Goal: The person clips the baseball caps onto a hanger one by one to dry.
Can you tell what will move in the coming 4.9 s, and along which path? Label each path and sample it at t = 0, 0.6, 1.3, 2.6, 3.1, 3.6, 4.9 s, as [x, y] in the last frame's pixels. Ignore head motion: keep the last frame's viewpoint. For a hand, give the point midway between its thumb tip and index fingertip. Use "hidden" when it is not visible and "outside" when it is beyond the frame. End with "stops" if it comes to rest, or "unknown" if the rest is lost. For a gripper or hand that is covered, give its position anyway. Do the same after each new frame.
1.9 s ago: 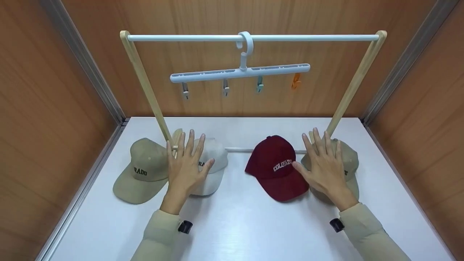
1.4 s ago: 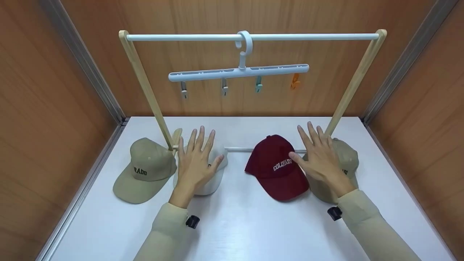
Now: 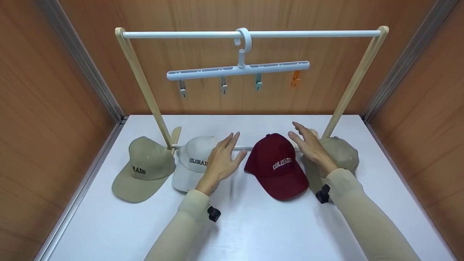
left hand: [239, 142] [244, 144] [247, 145] [253, 146] [255, 147] [259, 147] [263, 136]
right hand: [289, 127] [288, 127] [283, 129] [277, 134] [276, 135] [275, 140] [282, 138]

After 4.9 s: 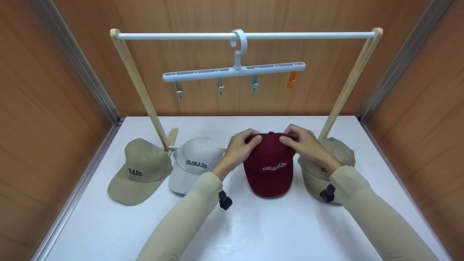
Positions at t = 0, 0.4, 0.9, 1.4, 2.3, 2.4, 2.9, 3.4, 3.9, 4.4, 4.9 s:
dark red baseball cap: [269, 164] [269, 160] [270, 154] [269, 149] [273, 144] [273, 143] [278, 137] [278, 134] [277, 132] [272, 131] [270, 131]
left hand: [259, 137] [257, 133] [257, 125] [257, 123] [260, 116] [261, 114] [265, 108] [268, 107] [273, 103] stops
right hand: [278, 139] [278, 134] [280, 126] [281, 125] [285, 118] [287, 116] [290, 111] [292, 109] [294, 107] [296, 89] [292, 78]

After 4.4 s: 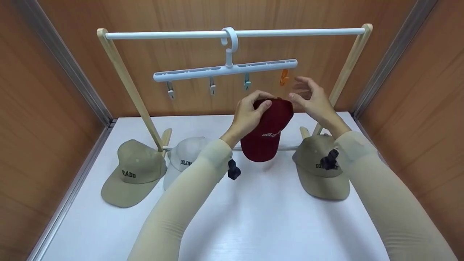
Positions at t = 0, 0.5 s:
right hand: [289, 86] [285, 75]

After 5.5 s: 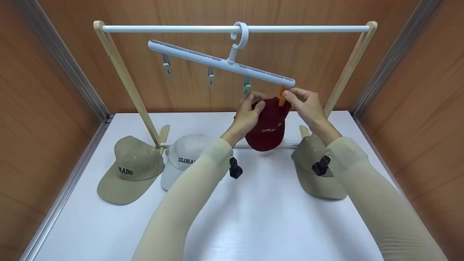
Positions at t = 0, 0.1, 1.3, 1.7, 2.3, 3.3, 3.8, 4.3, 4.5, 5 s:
dark red baseball cap: [266, 124] [266, 124] [262, 128] [256, 127] [257, 126] [254, 123] stops
white clip hanger: [228, 65] [227, 65] [221, 63] stops
left hand: [262, 100] [262, 100] [255, 105] [250, 106] [241, 108] [204, 116] [191, 120] [185, 123] [182, 124] [183, 129]
right hand: [280, 91] [280, 92] [280, 99] [280, 103] [278, 108] [266, 123] [251, 131] [240, 135] [237, 134] [231, 137]

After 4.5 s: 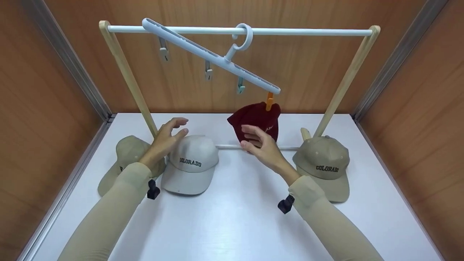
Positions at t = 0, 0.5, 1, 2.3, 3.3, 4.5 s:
white baseball cap: [191, 165] [191, 165] [191, 165] [194, 166] [194, 167] [201, 164]
left hand: [184, 125] [185, 130] [187, 133] [190, 140] [189, 140] [194, 136]
right hand: [239, 136] [232, 138] [232, 141] [228, 143] stops

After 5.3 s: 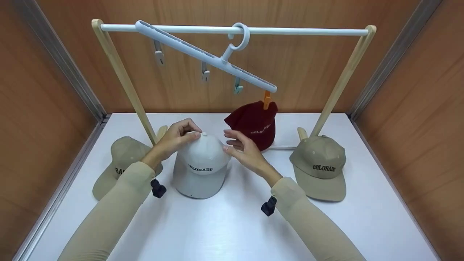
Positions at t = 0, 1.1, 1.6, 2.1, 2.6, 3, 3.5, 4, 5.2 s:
white baseball cap: [201, 166] [209, 163] [211, 161] [215, 160] [220, 157] [223, 154] [225, 150] [226, 147] [229, 139]
left hand: [197, 133] [206, 132] [206, 131] [209, 131] [212, 130] [213, 126] [213, 121] [215, 117] [219, 105]
right hand: [220, 140] [217, 135] [218, 134] [222, 133] [225, 130] [227, 127] [228, 122] [231, 117] [235, 107]

